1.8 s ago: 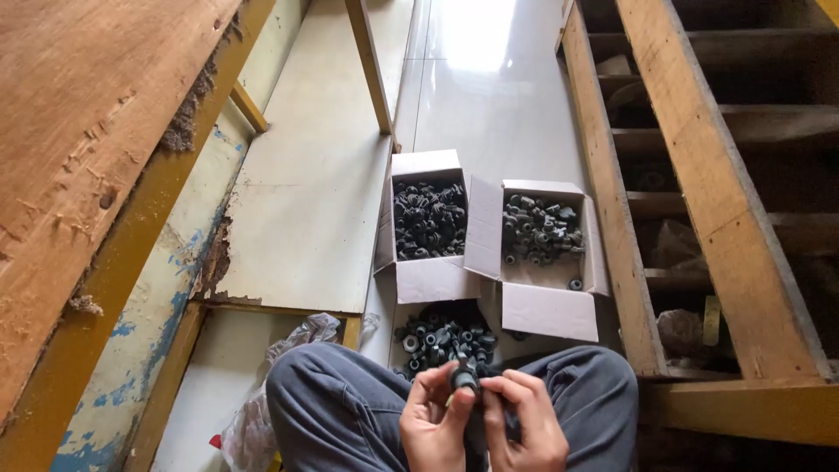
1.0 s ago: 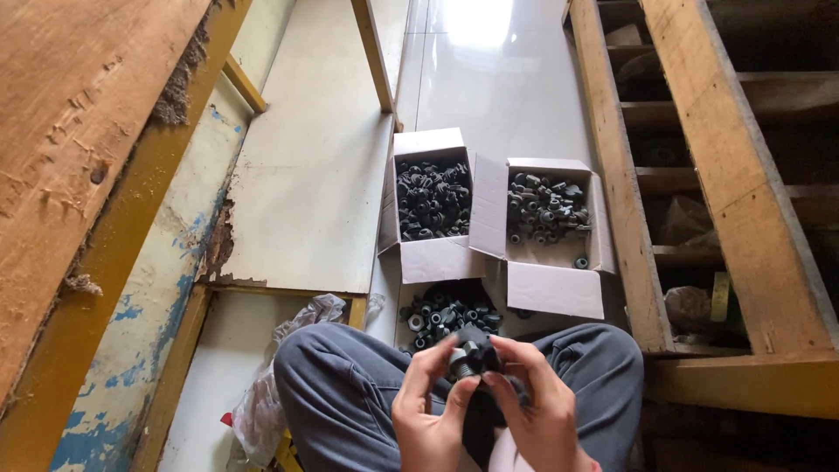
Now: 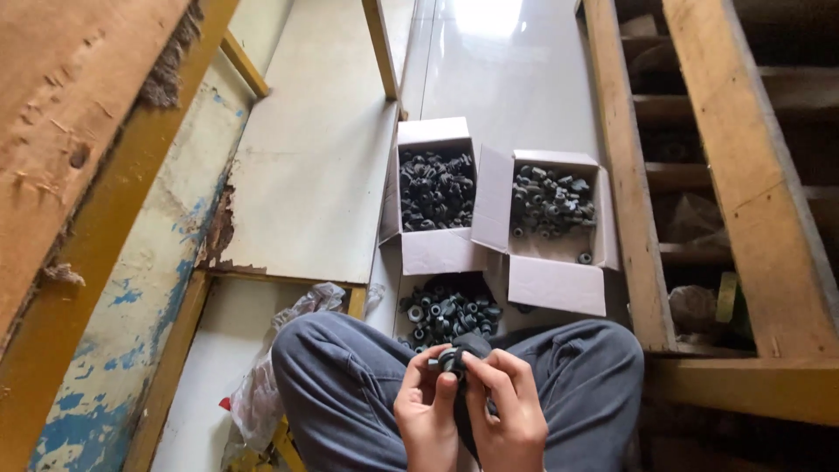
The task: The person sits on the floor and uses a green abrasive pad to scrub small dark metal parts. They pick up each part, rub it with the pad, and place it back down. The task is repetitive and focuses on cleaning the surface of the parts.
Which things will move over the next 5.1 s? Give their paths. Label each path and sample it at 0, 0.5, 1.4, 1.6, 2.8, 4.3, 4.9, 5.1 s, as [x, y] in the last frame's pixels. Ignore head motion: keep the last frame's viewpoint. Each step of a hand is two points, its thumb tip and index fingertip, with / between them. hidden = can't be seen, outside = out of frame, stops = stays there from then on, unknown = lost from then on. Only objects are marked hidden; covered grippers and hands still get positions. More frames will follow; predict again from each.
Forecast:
green and black abrasive pad: [472, 354] [481, 353] [476, 366] [474, 357] [490, 345] [481, 377] [486, 361] [496, 359]
small dark metal part: [452, 362] [450, 358] [459, 360] [459, 364] [471, 363] [469, 365] [474, 368] [479, 372]
left hand: [449, 376]/[446, 352] [449, 368]/[441, 345] [470, 375]/[448, 356] [469, 379]/[454, 348] [469, 382]/[464, 352] [457, 373]/[464, 348] [472, 385]/[462, 354] [488, 386]/[477, 362]
right hand: [473, 372]/[467, 358] [492, 371]/[491, 360] [477, 373]/[479, 364] [484, 378]/[470, 360] [489, 374]/[488, 370] [481, 384]/[482, 375] [486, 384]/[504, 382] [498, 376]/[516, 377]

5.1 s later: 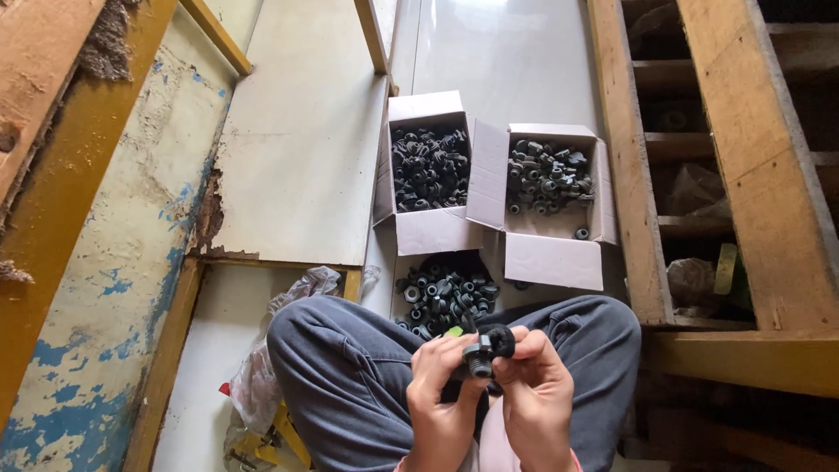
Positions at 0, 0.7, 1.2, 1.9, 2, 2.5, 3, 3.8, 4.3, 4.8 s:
green and black abrasive pad: [496, 345] [498, 349] [486, 359] [492, 374] [491, 373] [479, 352] [481, 387] [490, 385] [490, 345] [485, 356]
small dark metal part: [478, 359] [471, 360] [465, 359] [475, 374] [475, 377] [461, 372] [468, 380] [476, 374] [474, 370] [468, 366]
left hand: [487, 374]/[477, 349] [482, 380]/[459, 341] [474, 377]/[445, 337] [460, 388]/[469, 354] [466, 391]/[479, 359] [461, 386]/[451, 368] [478, 381]/[483, 366] [480, 387]/[479, 353] [486, 382]/[458, 330] [464, 372]/[467, 354]
right hand: [498, 362]/[516, 363] [500, 361]/[510, 358] [501, 375]/[499, 365] [494, 379]/[510, 348] [492, 386]/[512, 353] [474, 397]/[479, 380] [485, 371]/[483, 352] [490, 368]/[478, 351] [494, 369]/[489, 341] [495, 363]/[490, 352]

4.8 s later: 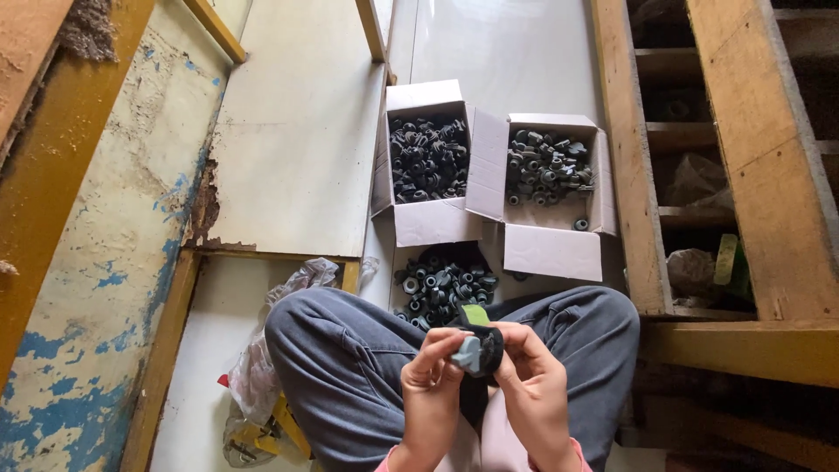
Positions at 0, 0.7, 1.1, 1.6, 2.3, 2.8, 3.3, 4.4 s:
green and black abrasive pad: [484, 344] [471, 343] [480, 341] [467, 319] [479, 321] [470, 317] hidden [513, 328]
small dark metal part: [467, 354] [463, 344] [461, 338] [446, 299] hidden hidden hidden hidden
small dark metal part: [514, 199] [514, 199] [514, 199] [514, 199] [514, 199] [514, 199] [516, 201] [472, 311]
left hand: [463, 359]/[466, 342] [448, 349]/[459, 336] [442, 337]/[456, 329] [432, 295]/[436, 292] [473, 288]/[476, 283] [514, 211]/[508, 196] [506, 211]/[508, 199] [462, 317]/[465, 309]
right hand: [494, 350]/[489, 340] [470, 357]/[464, 324] [489, 340]/[470, 322] [466, 309]/[455, 297] [490, 319]/[483, 312] [477, 321]/[464, 316] unknown

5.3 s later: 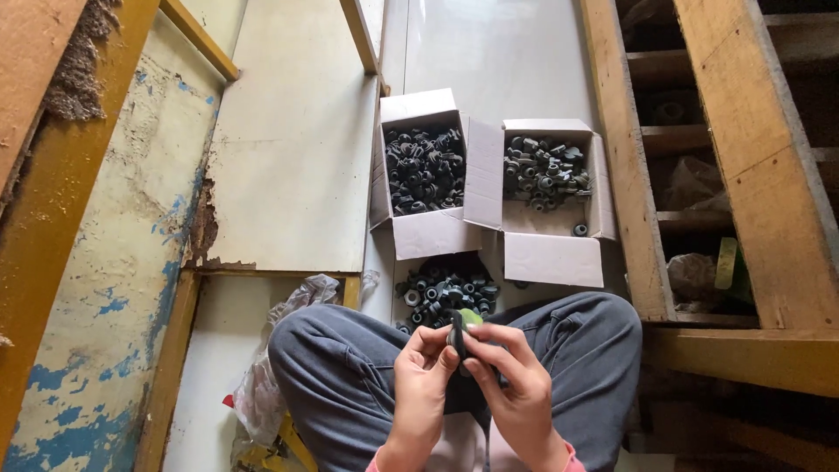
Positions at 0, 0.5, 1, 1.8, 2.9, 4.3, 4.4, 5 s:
green and black abrasive pad: [467, 334] [495, 361] [472, 358] [480, 341] [467, 340] [471, 351] [478, 354] [474, 345]
left hand: [457, 349]/[455, 333] [451, 352]/[459, 319] [456, 362]/[457, 336] [469, 365]/[463, 345] [436, 345]/[436, 322] [453, 351]/[454, 332] [445, 349]/[450, 328] [466, 357]/[468, 333]
right hand: [473, 361]/[465, 341] [512, 373]/[517, 349] [476, 354]/[474, 348] [488, 357]/[475, 341] [463, 378]/[458, 378] [483, 371]/[487, 370] [489, 380]/[497, 380] [485, 360]/[485, 359]

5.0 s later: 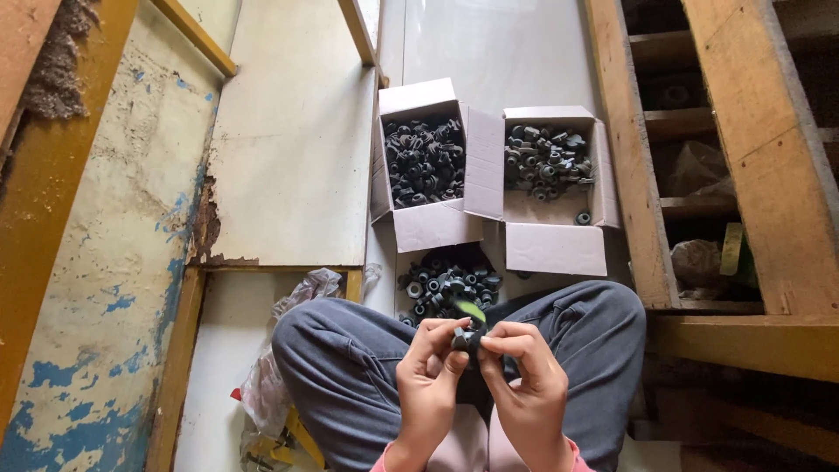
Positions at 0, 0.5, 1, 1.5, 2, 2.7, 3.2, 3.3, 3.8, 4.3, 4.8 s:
green and black abrasive pad: [473, 334] [471, 331] [475, 337] [464, 326] [476, 334] [479, 344] [485, 345] [485, 343] [508, 332] [484, 338] [484, 345]
small dark metal part: [464, 340] [460, 338] [468, 341] [473, 357] [472, 366] [471, 367] [495, 363] [498, 361] [507, 356] [489, 365] [477, 355]
left hand: [465, 347]/[468, 323] [458, 345]/[458, 316] [456, 350]/[465, 334] [465, 358]/[473, 375] [468, 363]/[470, 379] [455, 368]/[466, 376] [493, 364]/[481, 326] [483, 352]/[487, 336] [492, 395]/[497, 340] [481, 392]/[484, 343] [464, 382]/[458, 349]
right hand: [484, 349]/[485, 348] [479, 339]/[476, 328] [477, 352]/[481, 344] [488, 369]/[493, 360] [493, 381]/[495, 356] [501, 363]/[491, 356] [506, 362]/[521, 365] [509, 358]/[523, 361] [529, 352]/[535, 358] [515, 378]/[512, 373] [504, 361]/[501, 358]

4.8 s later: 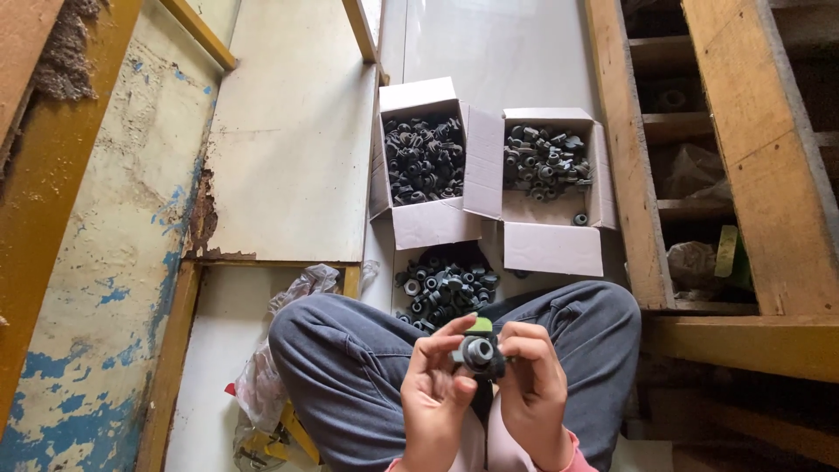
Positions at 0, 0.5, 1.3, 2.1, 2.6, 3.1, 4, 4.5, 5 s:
green and black abrasive pad: [485, 341] [478, 338] [466, 342] [481, 342] [458, 327] [470, 329] [484, 352] [469, 378] [469, 378]
small dark metal part: [478, 351] [473, 359] [468, 373] [467, 351] [462, 347] [464, 349] [474, 356] [457, 337] [450, 331]
left hand: [465, 378]/[459, 345] [456, 362]/[467, 340] [453, 361]/[470, 343] [474, 364]/[467, 341] [468, 364]/[453, 349] [473, 361]/[461, 347] [474, 369]/[472, 348] [453, 352]/[456, 324] [453, 337]/[451, 323]
right hand: [505, 358]/[501, 355] [493, 359]/[493, 349] [488, 382]/[500, 378] [510, 357]/[515, 351] [485, 364]/[486, 357] [497, 361]/[502, 357] [497, 376]/[510, 393] [528, 356]/[536, 358] [492, 328]/[496, 313]

